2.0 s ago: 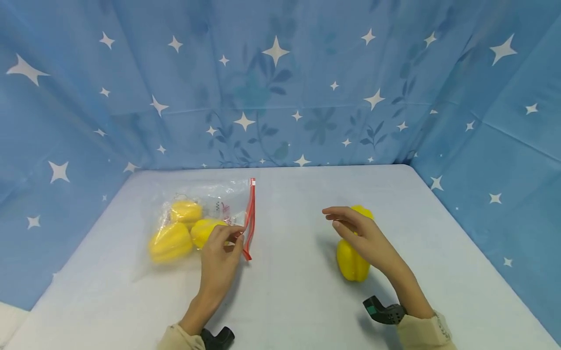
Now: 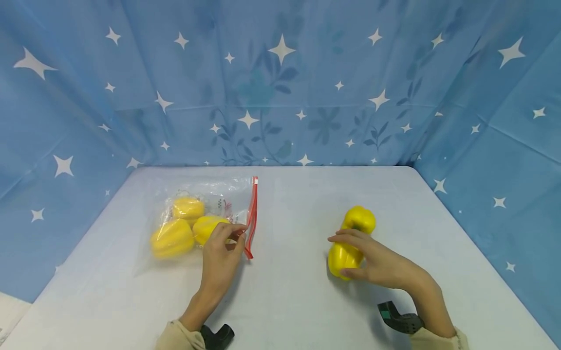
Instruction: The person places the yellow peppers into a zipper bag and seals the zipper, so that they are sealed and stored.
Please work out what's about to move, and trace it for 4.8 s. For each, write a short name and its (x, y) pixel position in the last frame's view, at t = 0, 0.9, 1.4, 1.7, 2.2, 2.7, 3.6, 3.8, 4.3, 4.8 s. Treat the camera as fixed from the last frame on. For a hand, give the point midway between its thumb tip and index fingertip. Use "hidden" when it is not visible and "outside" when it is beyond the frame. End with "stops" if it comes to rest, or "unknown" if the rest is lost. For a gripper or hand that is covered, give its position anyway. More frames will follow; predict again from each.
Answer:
clear zipper bag with red seal: (206, 221) (206, 221) (207, 220) (208, 220) (209, 222) (208, 221) (213, 221) (213, 223) (217, 224) (220, 225)
yellow bell pepper: (345, 260) (316, 252) (312, 248) (300, 239) (284, 230) (268, 221) (251, 213) (250, 214) (248, 213) (244, 213)
left hand: (250, 233) (249, 233) (249, 233) (247, 232) (247, 234) (247, 234) (253, 235) (254, 236) (262, 238) (267, 242)
right hand: (338, 257) (316, 250) (321, 246) (308, 238) (292, 228) (276, 220) (262, 215) (262, 217) (263, 220) (259, 223)

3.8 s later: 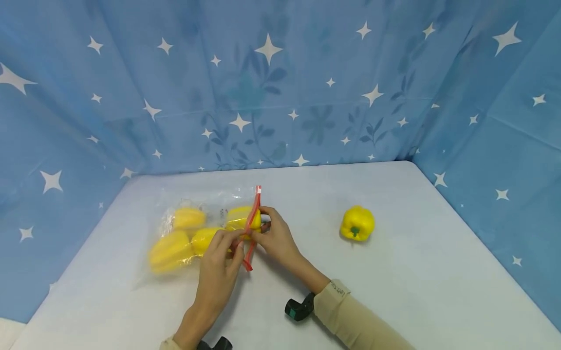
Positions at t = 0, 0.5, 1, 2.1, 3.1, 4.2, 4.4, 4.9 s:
yellow bell pepper: (243, 220) (240, 219) (237, 219) (224, 220) stops
left hand: (248, 242) (256, 244) (261, 248) stops
right hand: (257, 221) (258, 224) (254, 228) (247, 240) (275, 236) (350, 211) (355, 214) (368, 216)

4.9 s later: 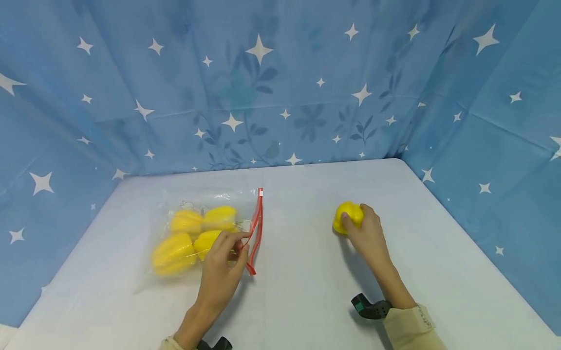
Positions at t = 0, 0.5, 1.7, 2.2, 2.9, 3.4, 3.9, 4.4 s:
yellow bell pepper: (348, 218) (347, 218) (285, 234) (272, 233) (258, 227) (252, 230) (246, 235) (235, 235)
right hand: (358, 212) (357, 211) (295, 231) (280, 229) (263, 225) (259, 231) (257, 236) (253, 244)

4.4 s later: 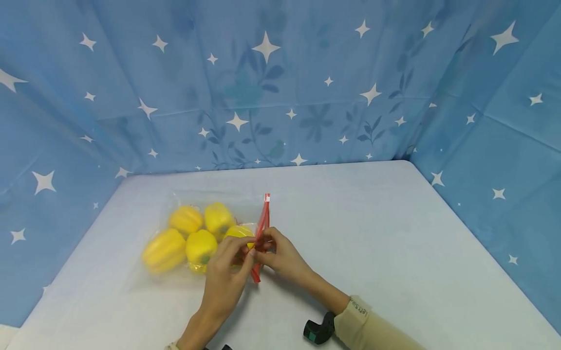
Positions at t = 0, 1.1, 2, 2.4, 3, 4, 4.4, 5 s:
yellow bell pepper: (239, 239) (231, 250) stops
left hand: (260, 249) (264, 253) (257, 213) (267, 189) (268, 180) (267, 194) stops
right hand: (257, 248) (265, 243) (283, 207) (276, 200) (269, 202) stops

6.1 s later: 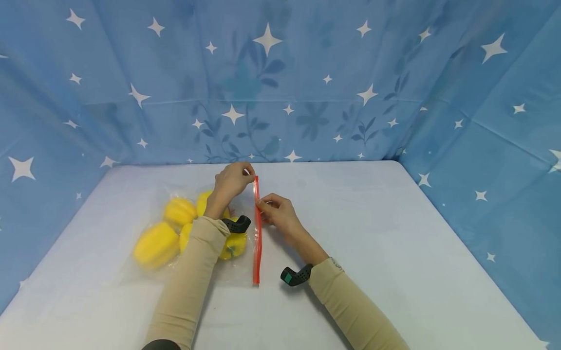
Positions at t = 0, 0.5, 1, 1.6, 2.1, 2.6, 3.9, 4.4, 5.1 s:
left hand: (258, 177) (257, 178) (260, 181) (257, 175) (255, 173) (252, 171) (252, 168) (250, 167) (273, 187)
right hand: (260, 204) (260, 208) (258, 206) (259, 216) (260, 220) (260, 226) (261, 238) (262, 243) (266, 237)

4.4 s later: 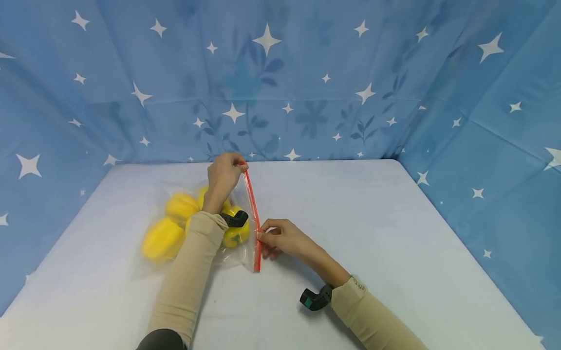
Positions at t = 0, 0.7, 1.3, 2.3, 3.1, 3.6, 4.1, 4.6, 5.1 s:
clear zipper bag with red seal: (197, 226) (203, 224) (205, 222) stops
left hand: (250, 165) (272, 185) (268, 215) (265, 223) (268, 221) (268, 223) (267, 220) (263, 219) (262, 219)
right hand: (261, 240) (265, 234) (268, 232) (267, 229) (268, 231) (269, 233) (268, 235) (267, 231) (265, 227)

